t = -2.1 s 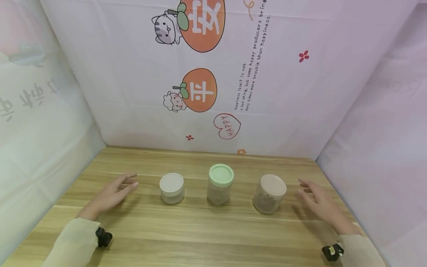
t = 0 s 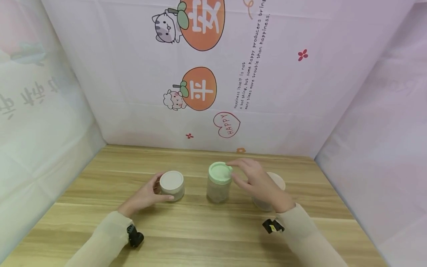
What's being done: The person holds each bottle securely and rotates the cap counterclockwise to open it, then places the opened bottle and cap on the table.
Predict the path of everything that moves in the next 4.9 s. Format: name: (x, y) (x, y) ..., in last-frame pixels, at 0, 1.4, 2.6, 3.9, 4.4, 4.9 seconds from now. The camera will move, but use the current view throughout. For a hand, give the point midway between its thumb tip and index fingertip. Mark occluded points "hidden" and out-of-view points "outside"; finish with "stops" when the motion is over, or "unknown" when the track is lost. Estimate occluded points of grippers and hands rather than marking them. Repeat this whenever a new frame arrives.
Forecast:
right hand: (233, 171) (179, 180) (174, 181) (171, 181) (176, 177) (174, 182)

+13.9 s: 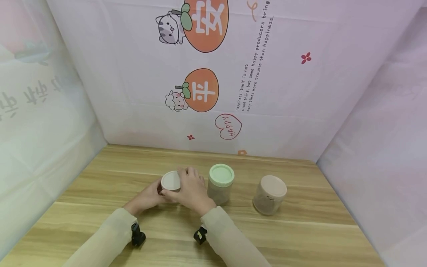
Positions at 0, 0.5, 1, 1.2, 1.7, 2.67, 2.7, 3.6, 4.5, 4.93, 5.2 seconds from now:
white jar lid: (172, 181) (172, 181) (173, 181) (172, 182) (172, 181) (172, 181) (172, 181) (172, 179) (176, 185) (178, 193) (181, 197)
right hand: (174, 179) (175, 179) (175, 181) (175, 181) (172, 181) (171, 180) (171, 180) (171, 178) (175, 184) (179, 189) (181, 193)

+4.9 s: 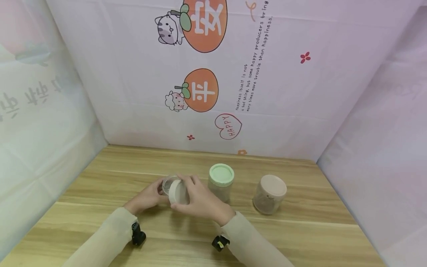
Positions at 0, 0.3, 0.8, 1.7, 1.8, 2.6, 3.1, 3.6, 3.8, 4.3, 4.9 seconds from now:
white jar lid: (178, 193) (180, 197) (184, 205) (177, 222) (176, 223) (170, 222) (168, 220) stops
right hand: (178, 189) (180, 193) (185, 203) (180, 220) (180, 221) (176, 222) (177, 219) (179, 216) (180, 215) (186, 211) (194, 201)

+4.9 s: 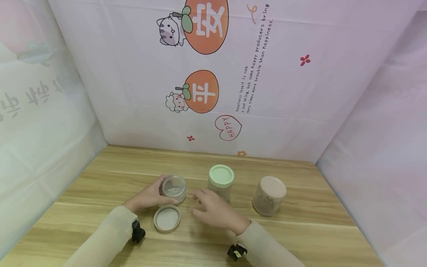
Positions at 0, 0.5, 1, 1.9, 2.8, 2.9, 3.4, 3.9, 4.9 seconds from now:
left hand: (178, 187) (178, 177) (189, 171) (215, 178) (225, 181) stops
right hand: (194, 201) (201, 187) (216, 173) (225, 170) (227, 170) (226, 171) (223, 172) stops

